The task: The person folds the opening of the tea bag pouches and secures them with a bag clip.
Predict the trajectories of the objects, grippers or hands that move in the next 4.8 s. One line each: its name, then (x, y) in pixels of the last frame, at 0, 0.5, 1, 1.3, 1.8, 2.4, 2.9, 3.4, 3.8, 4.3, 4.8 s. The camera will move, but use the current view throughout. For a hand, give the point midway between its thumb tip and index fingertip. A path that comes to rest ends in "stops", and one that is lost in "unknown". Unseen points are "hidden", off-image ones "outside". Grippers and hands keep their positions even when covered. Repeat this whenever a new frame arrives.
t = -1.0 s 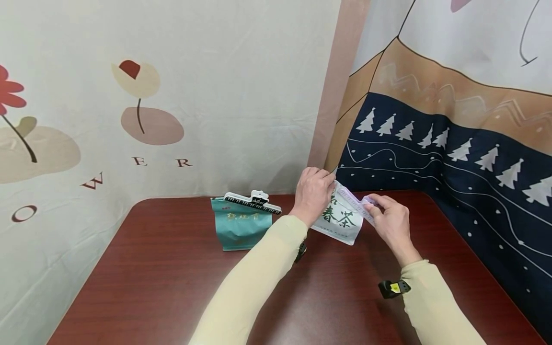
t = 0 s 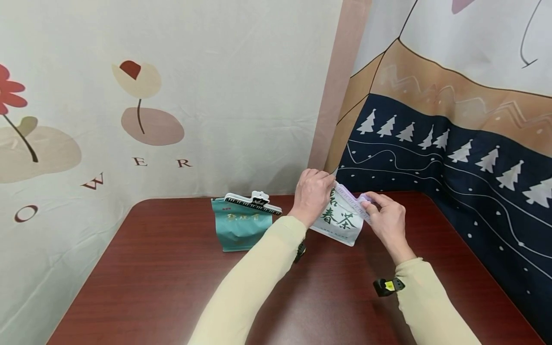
light purple bag clip: (355, 203) (356, 203) (354, 202) (353, 201) (350, 199) (350, 200) (350, 198) (347, 195) stops
right hand: (358, 198) (359, 198) (357, 197) (355, 196) (353, 194) (354, 195) (352, 193) stops

